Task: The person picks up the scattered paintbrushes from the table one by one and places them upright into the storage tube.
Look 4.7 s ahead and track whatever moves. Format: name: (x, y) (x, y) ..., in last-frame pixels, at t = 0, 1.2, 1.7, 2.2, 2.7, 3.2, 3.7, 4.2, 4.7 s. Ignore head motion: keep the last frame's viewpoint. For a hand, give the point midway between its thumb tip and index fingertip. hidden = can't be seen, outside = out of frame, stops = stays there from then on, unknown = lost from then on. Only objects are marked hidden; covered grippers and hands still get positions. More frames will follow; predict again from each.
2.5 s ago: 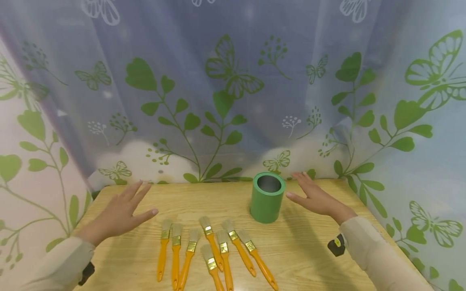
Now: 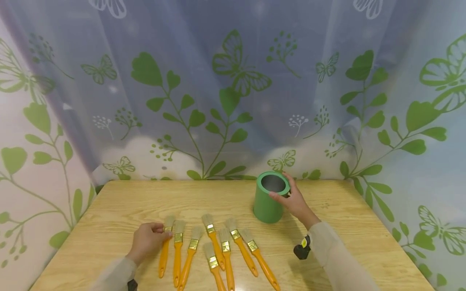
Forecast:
orange-handled paintbrush: (165, 247) (161, 239) (166, 216) (189, 185) (217, 163) (244, 160) (262, 179) (264, 183) (264, 183)
left hand: (171, 226) (168, 221) (172, 198) (189, 172) (212, 156) (238, 157) (253, 170) (256, 177) (256, 178)

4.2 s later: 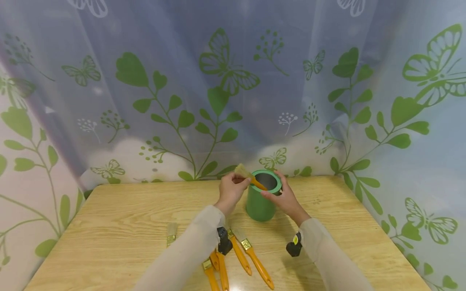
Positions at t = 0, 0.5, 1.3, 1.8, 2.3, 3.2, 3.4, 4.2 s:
orange-handled paintbrush: (171, 239) (171, 239) (171, 239) (171, 239) (171, 239) (173, 255) (171, 255) (166, 253)
left hand: (248, 176) (247, 177) (212, 188) (189, 200) (171, 215) (176, 235) (176, 236) (173, 234)

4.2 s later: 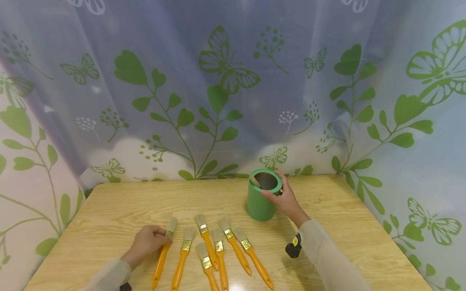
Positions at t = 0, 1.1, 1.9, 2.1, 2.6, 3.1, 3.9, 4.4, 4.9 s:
orange-handled paintbrush: (164, 253) (172, 221) (203, 185) (211, 178) (230, 167) (248, 172) (269, 185) stops
left hand: (173, 233) (173, 201) (197, 177) (203, 171) (221, 160) (239, 165) (245, 172) (220, 181) (201, 198)

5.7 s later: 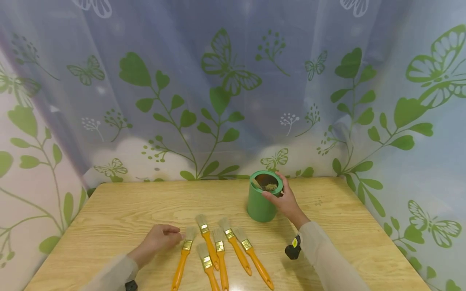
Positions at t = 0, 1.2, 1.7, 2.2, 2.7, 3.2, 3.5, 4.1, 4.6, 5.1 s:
orange-handled paintbrush: (183, 258) (185, 254) (179, 254) (178, 247) (180, 233) (189, 215) (200, 206) (220, 181) (233, 163) (257, 165)
left hand: (185, 229) (192, 241) (187, 239) (186, 228) (185, 214) (190, 198) (197, 190) (212, 174) (224, 159) (251, 160)

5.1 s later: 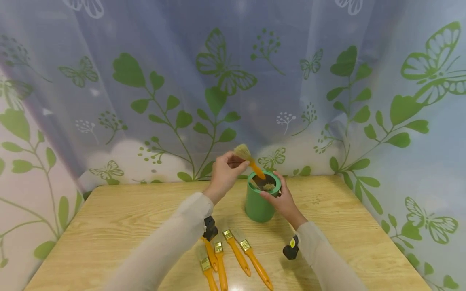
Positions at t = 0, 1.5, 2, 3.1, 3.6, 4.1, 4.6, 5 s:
orange-handled paintbrush: (253, 165) (266, 183) hidden hidden hidden hidden hidden hidden
orange-handled paintbrush: (208, 273) (208, 273) (208, 273) (208, 273) (206, 274) (203, 274) (195, 274) (190, 265)
left hand: (247, 161) (212, 201) (198, 233) (208, 262) (207, 264) (204, 266) (198, 266) (194, 253)

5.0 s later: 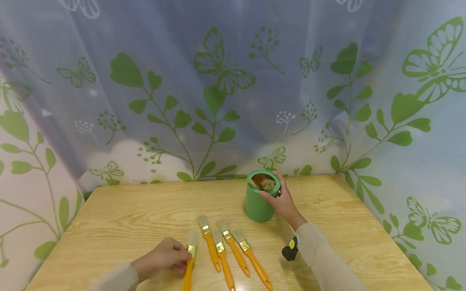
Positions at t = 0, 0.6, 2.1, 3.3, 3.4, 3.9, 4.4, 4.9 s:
orange-handled paintbrush: (189, 265) (195, 240) (214, 266) (249, 165) (253, 171) (256, 180) stops
left hand: (194, 254) (199, 223) (218, 256) (247, 156) (250, 161) (254, 168) (224, 182) (203, 220)

